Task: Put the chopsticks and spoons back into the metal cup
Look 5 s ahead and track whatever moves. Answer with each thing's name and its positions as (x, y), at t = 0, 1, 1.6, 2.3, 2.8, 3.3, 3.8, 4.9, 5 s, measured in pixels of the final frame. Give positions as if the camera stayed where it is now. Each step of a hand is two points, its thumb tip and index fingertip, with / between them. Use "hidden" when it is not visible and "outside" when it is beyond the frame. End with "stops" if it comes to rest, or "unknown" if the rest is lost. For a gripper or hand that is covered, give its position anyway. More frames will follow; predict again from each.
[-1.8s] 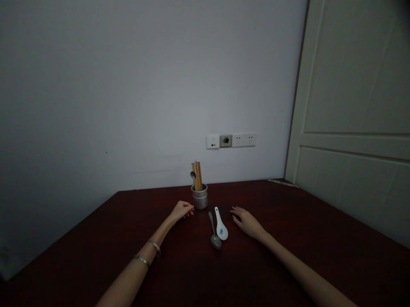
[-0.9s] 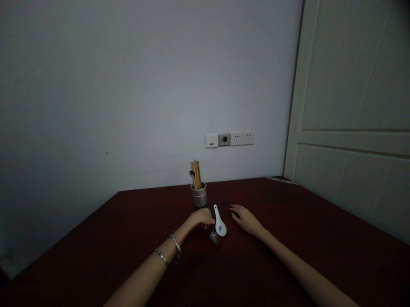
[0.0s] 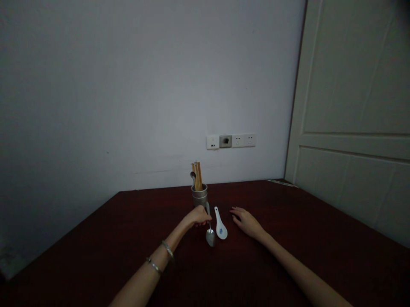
large metal spoon: (209, 228) (213, 216) (219, 203) (212, 187) (201, 199) (200, 212) (204, 214) (204, 184) (202, 172)
left hand: (211, 219)/(207, 224) (214, 204)/(210, 212) (217, 209)/(210, 216) (202, 194)/(200, 200) (192, 183)/(192, 186) (201, 186)/(199, 190) (204, 188)/(202, 192) (184, 184)/(183, 189) (179, 189)/(178, 195)
right hand: (234, 216)/(230, 212) (210, 186)/(208, 182) (221, 178)/(220, 176) (230, 178)/(229, 174) (211, 217)/(202, 201) (200, 233)/(193, 208) (214, 191)/(210, 190) (209, 170)/(209, 173) (207, 160)/(208, 163)

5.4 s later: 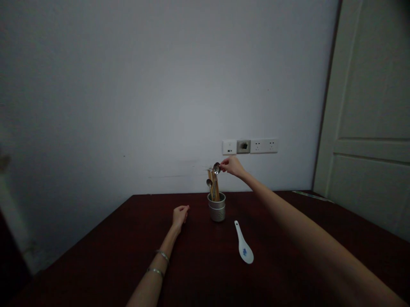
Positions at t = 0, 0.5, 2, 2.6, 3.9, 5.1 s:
large metal spoon: (215, 177) (213, 191) stops
white ceramic spoon: (243, 244) (243, 244) (243, 244) (243, 244) (243, 244) (233, 212)
left hand: (191, 204)/(189, 211) (191, 205)/(190, 212) (191, 208)/(191, 212) (188, 201)/(189, 206) (242, 222)/(242, 226) (227, 191)/(227, 194)
right hand: (220, 166)/(220, 169) (217, 185)/(218, 187) (244, 202)/(242, 203) (257, 225)/(255, 219) unknown

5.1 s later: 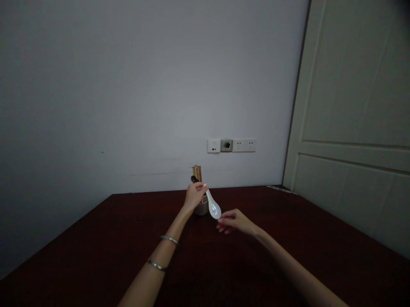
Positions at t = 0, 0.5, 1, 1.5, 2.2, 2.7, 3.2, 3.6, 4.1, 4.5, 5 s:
white ceramic spoon: (212, 204) (220, 194) (217, 198) (213, 187) (203, 185) (203, 191) stops
left hand: (208, 186)/(208, 188) (209, 192)/(208, 195) (221, 212)/(217, 216) (217, 225)/(213, 226) (215, 221)/(211, 227) stops
right hand: (220, 220)/(217, 224) (229, 195)/(228, 198) (217, 184)/(216, 187) (213, 174)/(212, 177) (202, 175)/(202, 176) (202, 182)/(202, 184) (201, 186)/(202, 187) (201, 188)/(202, 189) (202, 189)/(203, 191) stops

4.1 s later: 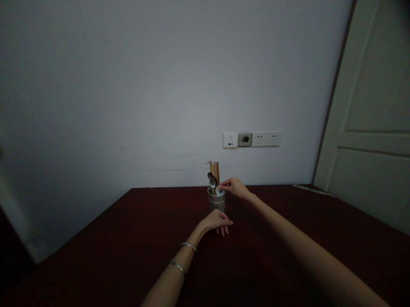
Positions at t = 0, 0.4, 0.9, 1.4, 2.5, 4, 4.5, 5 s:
left hand: (236, 224)/(230, 229) (236, 224)/(230, 229) (236, 224)/(230, 229) (235, 224)/(230, 229) (233, 224)/(229, 229) (195, 206)/(195, 215) (193, 212)/(190, 205) (192, 214)/(191, 207)
right hand: (219, 187)/(220, 189) (220, 189)/(220, 189) (221, 191)/(222, 189) (223, 202)/(227, 184) (221, 207)/(219, 190) (243, 218)/(242, 212) stops

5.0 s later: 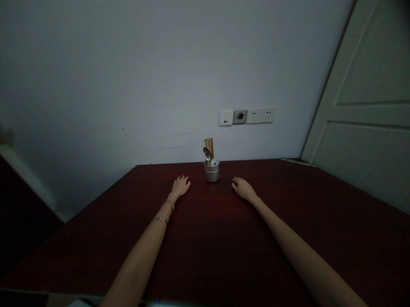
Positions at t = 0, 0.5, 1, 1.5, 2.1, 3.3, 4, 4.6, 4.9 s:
large metal spoon: (208, 158) (208, 158) (208, 158) (208, 158) (208, 156) (157, 158) (135, 170) stops
white ceramic spoon: (215, 163) (215, 163) (215, 163) (215, 163) (214, 163) (164, 163) (144, 173) stops
metal cup with chopsticks: (212, 172) (212, 172) (212, 172) (212, 172) (212, 172) (162, 173) (143, 183) stops
small long-handled metal spoon: (206, 154) (206, 154) (206, 154) (206, 154) (205, 153) (154, 155) (132, 166) stops
left hand: (190, 182)/(189, 178) (190, 182)/(189, 178) (196, 181)/(190, 174) (213, 171)/(204, 161) (216, 171)/(210, 162) (165, 171)/(161, 164) (146, 181)/(140, 174) (132, 177)/(126, 172) (124, 165)/(121, 163)
right hand: (232, 184)/(232, 180) (233, 184)/(231, 180) (233, 183)/(232, 179) (233, 183)/(231, 180) (233, 183)/(231, 179) (232, 185)/(231, 181) (199, 175)/(197, 169) (161, 173)/(160, 166) (162, 173)/(160, 170)

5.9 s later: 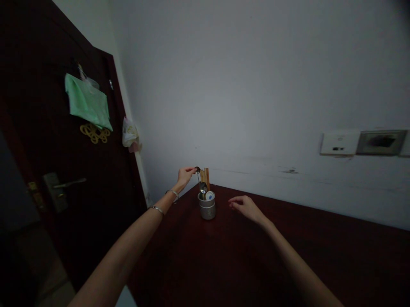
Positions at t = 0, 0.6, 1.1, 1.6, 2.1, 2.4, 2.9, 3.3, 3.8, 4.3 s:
large metal spoon: (203, 190) (203, 190) (203, 190) (203, 190) (203, 190) (203, 190) (203, 190) (203, 192) (203, 187) (211, 178)
small long-handled metal spoon: (200, 182) (198, 160) (216, 187) (229, 196) (231, 205) (230, 205) (229, 205) (229, 205) (230, 209) (230, 209)
left hand: (197, 170)/(197, 170) (193, 142)/(192, 142) (209, 168)/(208, 167) (206, 176)/(206, 176) (204, 183)/(205, 183) (203, 183)/(205, 183) (203, 184)/(205, 183) (203, 183)/(205, 183) (202, 177)/(205, 176) (198, 158)/(199, 156)
right hand: (233, 204)/(228, 203) (230, 195)/(227, 192) (219, 194)/(217, 196) (228, 201)/(228, 204) (231, 208)/(232, 211) (232, 210)/(232, 212) (233, 212)/(233, 209) (233, 212)/(232, 213) (233, 208)/(236, 210) (225, 199)/(221, 194)

